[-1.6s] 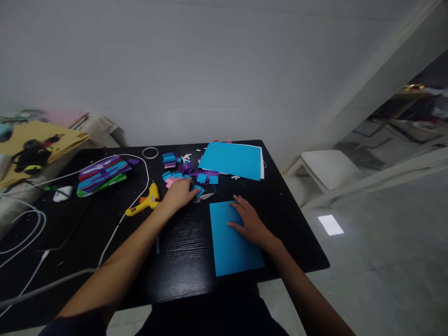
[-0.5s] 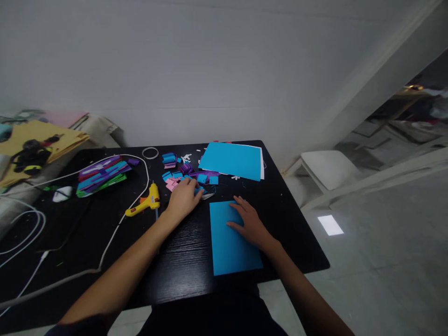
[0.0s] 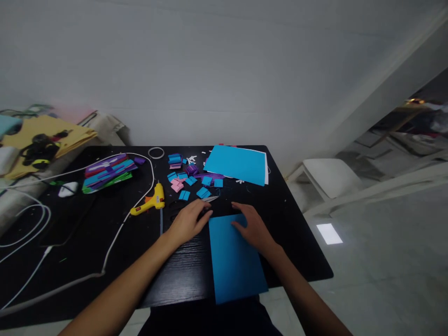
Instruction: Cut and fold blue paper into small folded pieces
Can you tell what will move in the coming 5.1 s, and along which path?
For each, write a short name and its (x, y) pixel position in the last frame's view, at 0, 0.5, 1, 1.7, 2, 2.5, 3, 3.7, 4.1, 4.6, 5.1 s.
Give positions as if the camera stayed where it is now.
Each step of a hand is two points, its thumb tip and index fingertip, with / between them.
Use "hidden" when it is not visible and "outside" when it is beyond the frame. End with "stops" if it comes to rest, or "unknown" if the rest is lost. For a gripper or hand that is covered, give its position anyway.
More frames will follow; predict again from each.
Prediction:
blue paper sheet: (237, 256) (236, 256) (232, 259) (195, 189) (195, 196) (200, 208) (209, 200) (188, 204) (187, 207) (181, 207) (181, 214)
left hand: (227, 216)/(228, 214) (234, 225)/(234, 227) (233, 222)/(234, 216) (169, 164)/(199, 174) (216, 188)/(219, 167) (168, 167)/(208, 177) (218, 211)/(228, 171) (224, 182)/(220, 174) (222, 182)/(220, 174) (217, 180)/(213, 177) (216, 185)/(212, 189)
right hand: (249, 225)/(246, 207) (246, 235)/(243, 216) (247, 229)/(245, 224) (230, 162)/(235, 158) (226, 168)/(232, 165) (237, 160)/(241, 157) (230, 164)/(236, 164) (227, 168)/(222, 164) (222, 178)/(220, 170) (221, 183)/(219, 173) (218, 191)/(216, 181)

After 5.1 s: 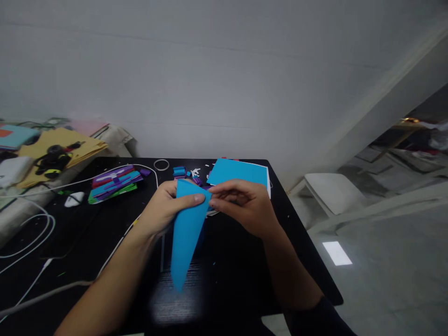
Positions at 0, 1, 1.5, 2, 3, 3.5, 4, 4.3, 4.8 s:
blue paper sheet: (188, 229) (186, 233) (189, 229) (187, 232) (183, 237) stops
left hand: (223, 199)/(218, 203) (223, 206)/(213, 211) (225, 207)/(217, 205) (225, 208)/(216, 203) (226, 213)/(217, 200) stops
right hand: (225, 206)/(224, 196) (224, 211)/(223, 202) (224, 211)/(222, 203) (224, 214)/(222, 204) (224, 220)/(224, 212) stops

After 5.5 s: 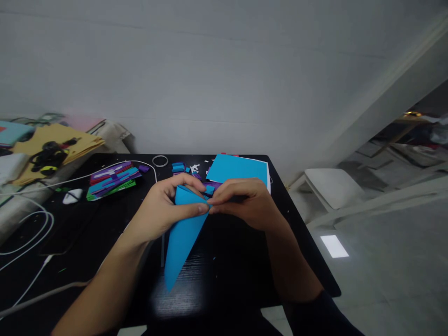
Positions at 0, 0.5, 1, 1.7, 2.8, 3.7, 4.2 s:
blue paper sheet: (183, 234) (184, 232) (185, 231) (188, 226) (200, 231) (203, 234) (208, 182)
left hand: (225, 211)/(219, 196) (225, 209)/(218, 195) (226, 208)/(218, 194) (225, 200)/(214, 190) (211, 182)/(209, 186) (228, 195)/(222, 201) (200, 185)/(193, 187)
right hand: (222, 218)/(225, 212) (222, 214)/(224, 209) (224, 212)/(225, 207) (224, 201)/(226, 202) (235, 188)/(237, 193) (224, 192)/(225, 192) (260, 163)/(260, 169)

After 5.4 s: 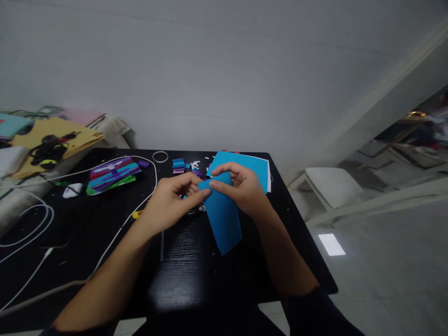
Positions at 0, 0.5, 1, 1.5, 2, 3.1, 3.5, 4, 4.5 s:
left hand: (226, 194)/(218, 199) (226, 194)/(220, 201) (223, 194)/(220, 192) (222, 200)/(224, 192) (222, 203)/(223, 194) stops
right hand: (224, 187)/(227, 179) (223, 187)/(228, 177) (224, 187)/(228, 180) (223, 195)/(228, 183) stops

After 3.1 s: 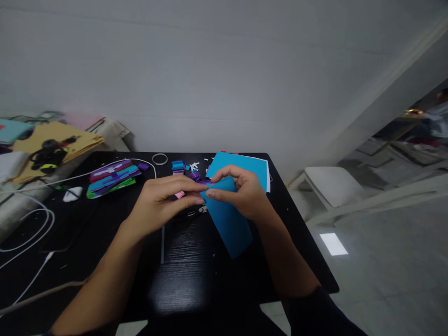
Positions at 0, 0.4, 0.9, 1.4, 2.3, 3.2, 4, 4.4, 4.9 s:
blue paper sheet: (230, 217) (230, 217) (229, 217) (230, 217) (219, 210) (211, 222) (208, 248) (211, 243) (215, 243)
left hand: (221, 204)/(225, 193) (221, 205)/(226, 195) (221, 205)/(226, 195) (221, 205)/(224, 194) (213, 195)/(209, 203) (209, 196)/(206, 202) (199, 234)/(193, 246) (203, 239)/(202, 236) (217, 258)/(223, 249)
right hand: (221, 198)/(228, 186) (221, 200)/(228, 186) (221, 199)/(227, 187) (221, 198)/(227, 187) (231, 185)/(233, 181) (218, 197)/(225, 203) (248, 237)/(253, 245) (248, 233)/(247, 233) (250, 235)/(246, 233)

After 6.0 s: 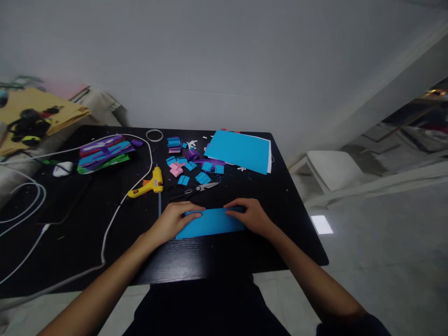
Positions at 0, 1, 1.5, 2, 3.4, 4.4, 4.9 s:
left hand: (217, 218)/(222, 214) (216, 215)/(223, 213) (214, 229)/(227, 219) (214, 229)/(228, 219) (199, 249)/(213, 237) (212, 238)/(218, 230) (212, 236)/(218, 230)
right hand: (242, 216)/(238, 212) (243, 212)/(237, 208) (237, 230)/(225, 227) (265, 233)/(254, 231) (234, 226)/(228, 210) (224, 230)/(220, 229) (234, 230)/(234, 234)

